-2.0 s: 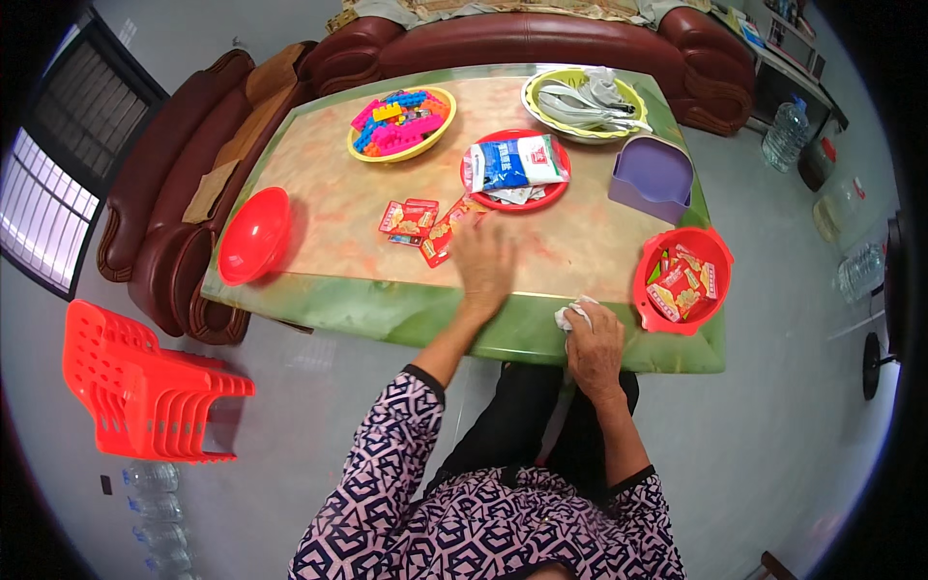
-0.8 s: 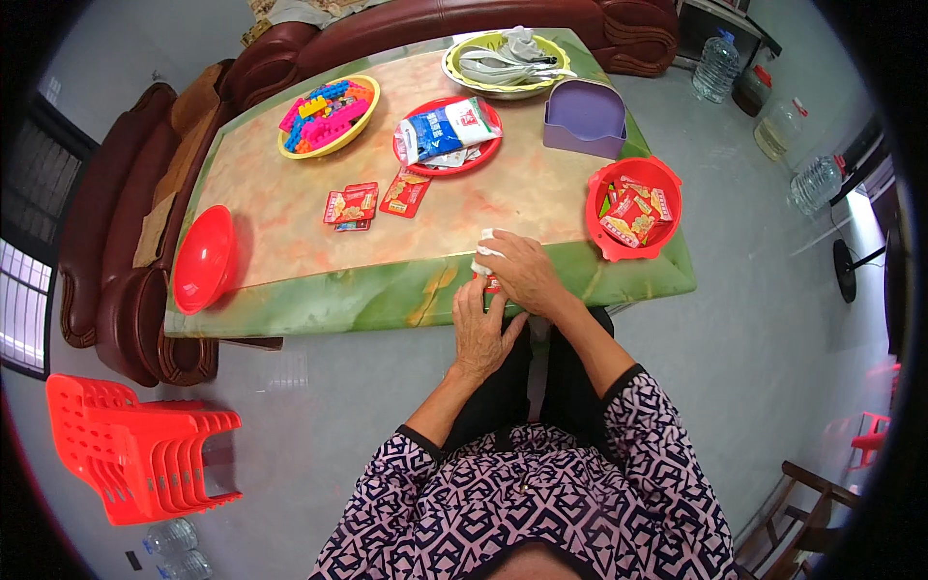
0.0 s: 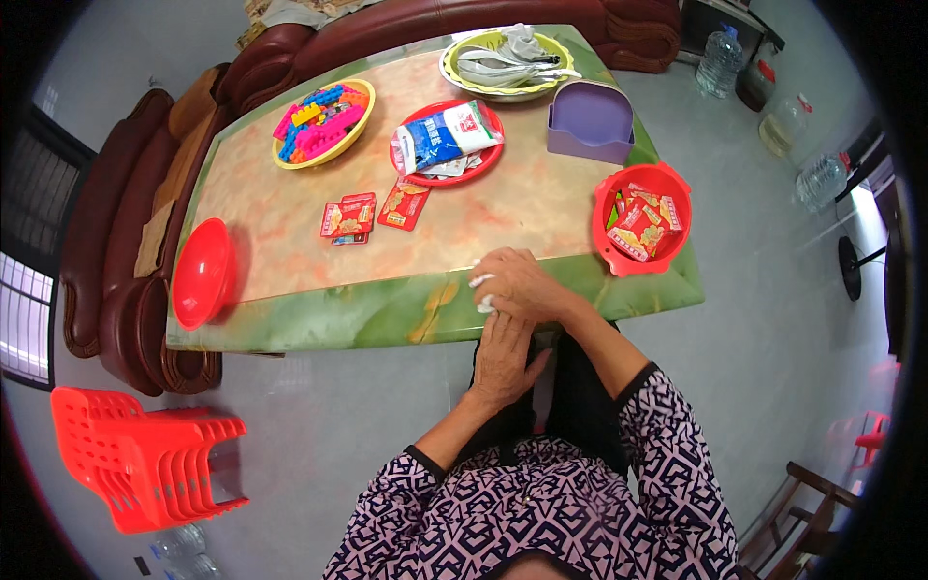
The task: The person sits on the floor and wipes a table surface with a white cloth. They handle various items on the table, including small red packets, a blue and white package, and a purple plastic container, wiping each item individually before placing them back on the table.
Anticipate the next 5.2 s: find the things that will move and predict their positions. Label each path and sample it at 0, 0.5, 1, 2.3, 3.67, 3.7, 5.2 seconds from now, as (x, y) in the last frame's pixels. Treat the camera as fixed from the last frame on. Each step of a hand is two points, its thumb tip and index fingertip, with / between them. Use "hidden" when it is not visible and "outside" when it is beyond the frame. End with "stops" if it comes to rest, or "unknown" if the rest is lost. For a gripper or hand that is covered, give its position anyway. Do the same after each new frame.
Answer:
white cloth: (484, 290) (498, 266) (482, 253) (485, 260) (517, 246) (518, 251) (550, 281)
small red packet: (498, 288) (497, 284) (511, 306) (473, 284) (484, 277) (486, 277) (519, 304)
left hand: (544, 352)/(537, 309) (519, 342)/(515, 309) (520, 340)/(512, 317) (441, 279)/(470, 266) (467, 280)/(475, 266) (466, 280)/(475, 266) (498, 300)/(508, 275)
right hand: (495, 300)/(484, 303) (505, 289)/(492, 274) (492, 271)/(476, 252) (475, 286)/(474, 266) (511, 265)/(511, 243) (514, 270)/(514, 247) (538, 290)/(548, 263)

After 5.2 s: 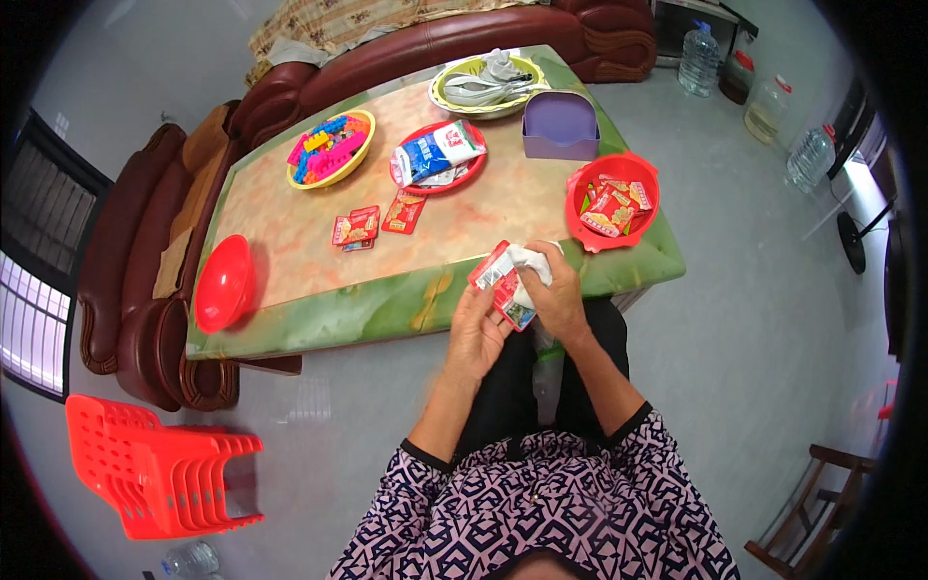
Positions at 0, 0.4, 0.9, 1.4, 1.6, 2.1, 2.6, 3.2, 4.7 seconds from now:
white cloth: (531, 262) (503, 282) (481, 319) (468, 274) (458, 328) (476, 301) (557, 307) (557, 303) (506, 249)
small red packet: (505, 286) (484, 284) (463, 289) (465, 312) (458, 299) (452, 289) (521, 228) (620, 192) (620, 192)
small red packet: (405, 212) (405, 212) (405, 212) (405, 212) (405, 212) (405, 212) (405, 212) (405, 212) (492, 268)
left hand: (486, 283)/(495, 264) (469, 284)/(483, 269) (453, 286)/(474, 277) (458, 288)/(480, 272) (450, 289)/(478, 277) (448, 286)/(473, 267) (493, 205)/(506, 209) (572, 167)/(557, 151) (487, 284)/(484, 273)
right hand: (520, 271)/(527, 248) (507, 299)/(502, 268) (483, 331)/(473, 297) (475, 301)/(464, 261) (465, 353)/(450, 321) (466, 332)/(478, 287) (546, 311)/(554, 291) (550, 311)/(554, 286) (510, 281)/(499, 249)

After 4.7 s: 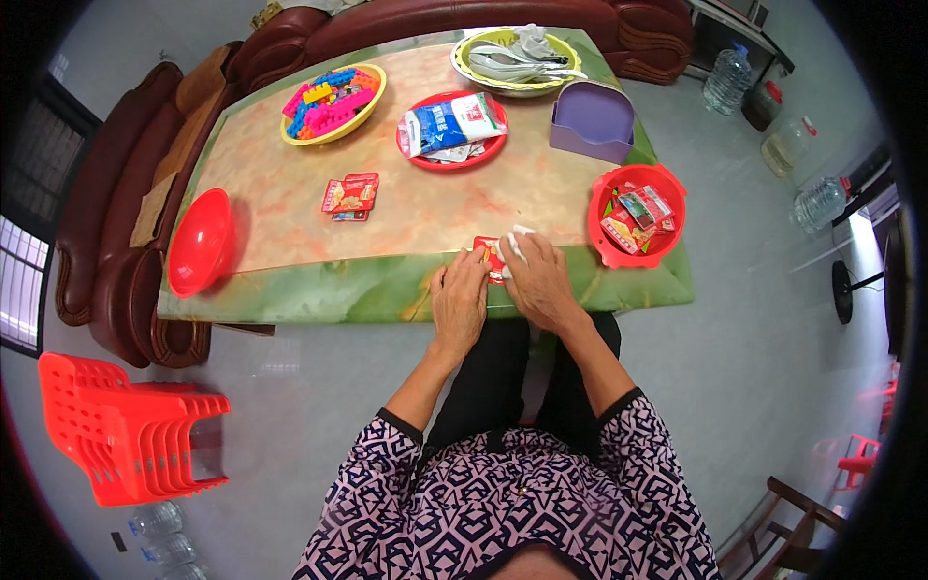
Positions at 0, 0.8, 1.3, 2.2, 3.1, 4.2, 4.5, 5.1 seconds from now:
white cloth: (513, 244) (486, 268) (486, 261) (497, 274) (471, 268) (470, 236) (465, 277) (501, 234)
small red packet: (493, 260) (509, 246) (507, 251) (503, 259) (501, 254) (493, 276) (505, 261) (487, 268)
left hand: (486, 278)/(486, 266) (531, 332)/(529, 298) (524, 323)/(527, 296) (516, 319)/(513, 307) (470, 269)/(480, 260) (438, 261)/(486, 257) (428, 264)/(481, 259) (465, 266)/(482, 257)
right hand: (512, 279)/(505, 243) (496, 277)/(480, 263) (496, 270)/(484, 261) (508, 285)/(498, 267) (476, 286)/(473, 259) (473, 250)/(470, 236) (469, 297)/(461, 273) (504, 248)/(503, 227)

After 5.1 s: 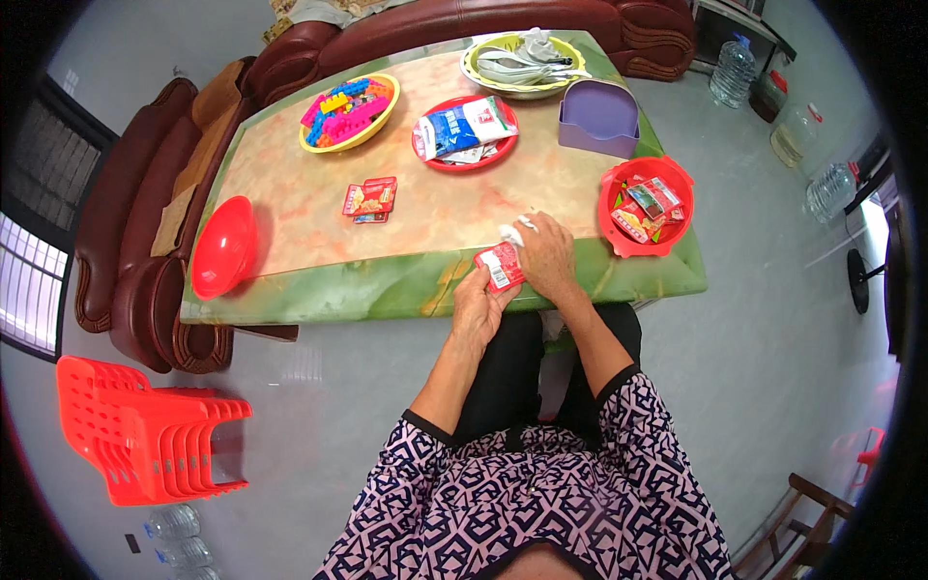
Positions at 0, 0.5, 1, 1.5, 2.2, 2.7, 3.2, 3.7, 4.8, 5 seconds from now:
white cloth: (516, 231) (484, 287) (562, 257) (535, 273) (517, 247) (497, 316) (554, 264) (549, 324) (621, 304) (617, 307)
small red packet: (505, 265) (511, 258) (514, 262) (509, 269) (509, 283) (497, 273) (516, 264) (490, 263) (644, 197) (654, 201)
left hand: (482, 263)/(498, 254) (468, 258)/(491, 255) (489, 270)/(495, 249) (476, 257)/(512, 261) (482, 268)/(518, 255) (468, 268)/(507, 256) (495, 258)/(506, 241) (467, 259)/(479, 250) (630, 189)/(627, 186) (617, 202)/(597, 166)
right hand: (520, 244)/(518, 224) (493, 303)/(482, 279) (553, 243)/(547, 227) (535, 283)/(536, 264) (521, 262)/(519, 227) (497, 337)/(488, 315) (531, 263)/(528, 248) (542, 329)/(542, 314) (613, 302)/(616, 291) (609, 304)/(611, 294)

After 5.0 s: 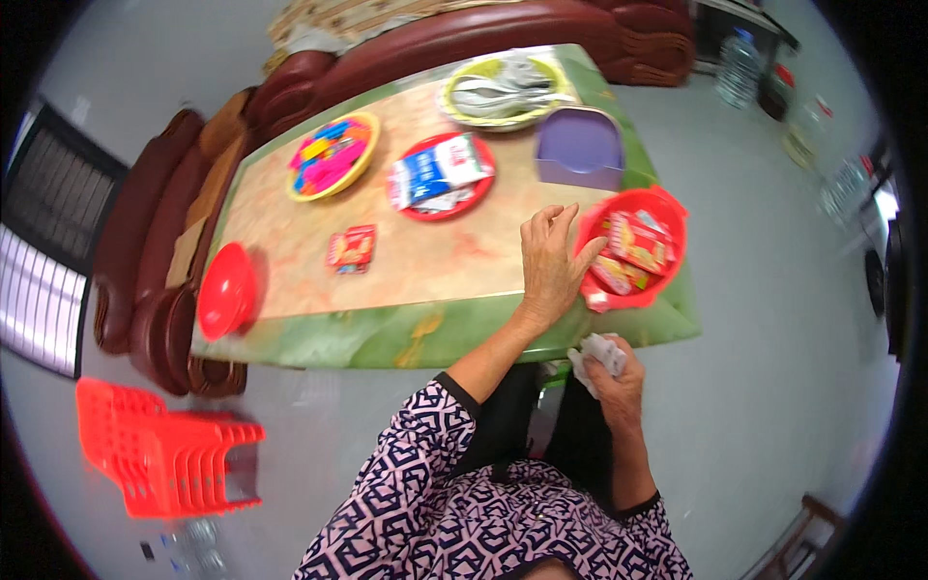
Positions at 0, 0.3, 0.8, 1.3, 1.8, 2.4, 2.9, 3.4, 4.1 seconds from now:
white cloth: (596, 360) (574, 363) (555, 378) (492, 346) (486, 292) (489, 302) (521, 331) (519, 309) (497, 291)
small red packet: (349, 248) (349, 248) (402, 259) (500, 323) (493, 334) (490, 335) (502, 326) (496, 310) (486, 315)
left hand: (596, 245)/(572, 206) (411, 245)/(376, 230) (421, 277)/(418, 267) (490, 368)/(497, 355) (496, 363)/(501, 351) (500, 368)/(503, 354) (497, 338)/(494, 330) (472, 301)/(474, 301) (477, 313)/(483, 308)
right hand: (587, 357)/(590, 345) (563, 360)/(566, 348) (545, 375)/(549, 361) (505, 356)/(492, 334) (494, 304)/(485, 285) (495, 315)/(488, 301) (527, 353)/(513, 336) (516, 327)/(516, 298) (500, 307)/(497, 284)

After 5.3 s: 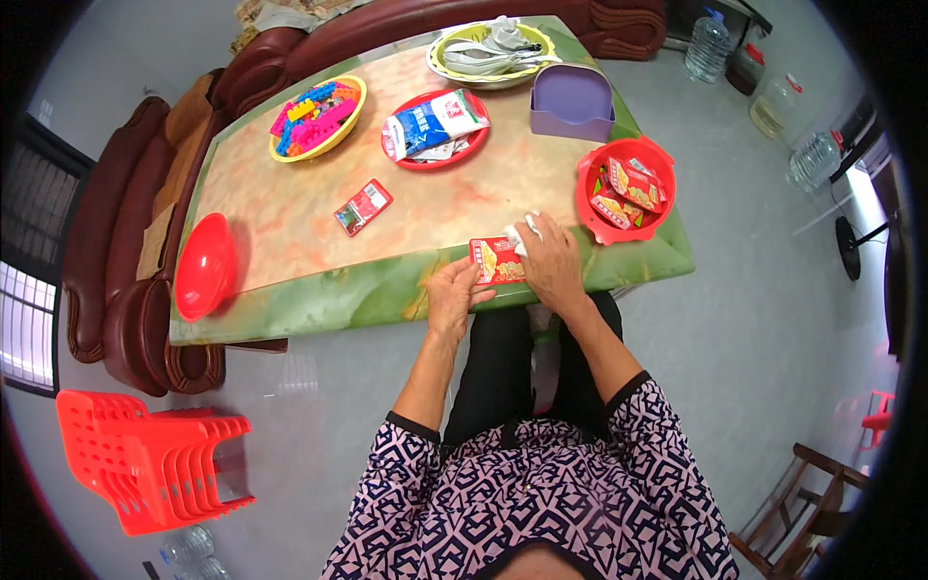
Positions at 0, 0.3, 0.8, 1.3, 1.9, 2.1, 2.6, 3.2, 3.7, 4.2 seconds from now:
white cloth: (521, 233) (483, 257) (538, 244) (490, 264) (509, 248) (512, 290) (516, 263) (502, 247) (491, 246) (519, 268)
small red packet: (503, 261) (503, 254) (444, 226) (490, 252) (495, 260) (494, 260) (485, 263) (486, 262) (493, 273) (501, 262)
left hand: (477, 264)/(482, 259) (475, 264)/(480, 260) (442, 246)/(442, 237) (490, 291)/(491, 285) (479, 279)/(482, 269) (462, 267)/(467, 254) (514, 295)/(502, 276) (515, 300)/(503, 281) (510, 304)/(502, 288) (502, 302)/(501, 290)
right hand: (523, 250)/(521, 223) (488, 273)/(481, 242) (545, 251)/(542, 227) (496, 278)/(484, 259) (516, 280)/(501, 249) (522, 291)/(505, 272) (518, 275)/(504, 256) (503, 268)/(487, 248) (494, 257)/(484, 243) (526, 286)/(508, 270)

